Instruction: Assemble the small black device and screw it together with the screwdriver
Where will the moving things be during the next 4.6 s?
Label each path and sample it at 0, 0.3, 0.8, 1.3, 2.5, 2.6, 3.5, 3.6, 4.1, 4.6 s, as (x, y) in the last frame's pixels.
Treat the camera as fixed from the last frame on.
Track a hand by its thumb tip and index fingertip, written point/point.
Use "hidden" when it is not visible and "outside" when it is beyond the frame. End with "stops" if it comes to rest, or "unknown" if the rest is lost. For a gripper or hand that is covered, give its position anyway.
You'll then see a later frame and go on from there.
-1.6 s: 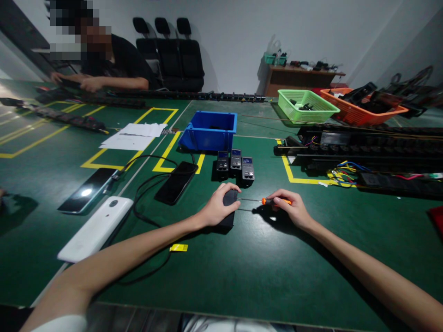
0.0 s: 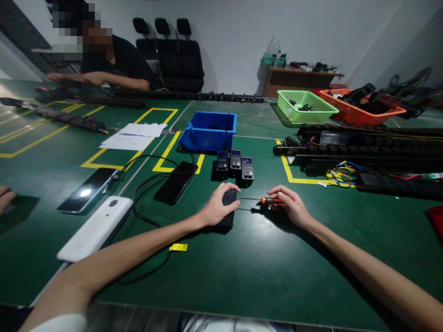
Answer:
right hand: (277, 193)/(270, 195) (270, 199)/(270, 206) (268, 204)/(267, 200) (276, 195)/(269, 196) (269, 203)/(266, 201) (268, 204)/(265, 201) (271, 198)/(271, 207) (271, 198)/(271, 206) (269, 203)/(267, 201) (271, 199)/(268, 203)

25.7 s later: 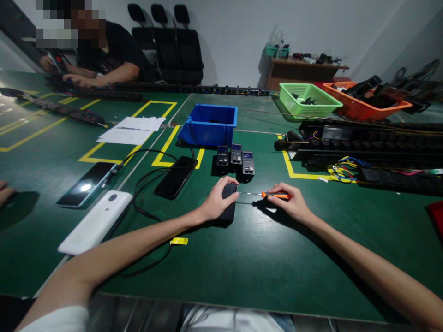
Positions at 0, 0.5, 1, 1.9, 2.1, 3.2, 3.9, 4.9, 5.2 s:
small black box device: (229, 202) (229, 203) (228, 202) (231, 204) (232, 206) (241, 210) (247, 209) (233, 190) (234, 191)
left hand: (238, 194)/(239, 186) (238, 194)/(239, 186) (238, 193)/(239, 186) (238, 199)/(241, 194) (237, 204)/(244, 194) (233, 209)/(253, 196) (247, 223)/(254, 186) (240, 190)/(243, 187) (242, 190)/(242, 185)
right hand: (269, 199)/(269, 195) (270, 194)/(268, 198) (268, 200)/(268, 197) (269, 196)/(271, 194) (271, 195)/(273, 193) (277, 190)/(279, 192) (277, 189)/(280, 192) (274, 192)/(272, 192) (273, 193)/(271, 193)

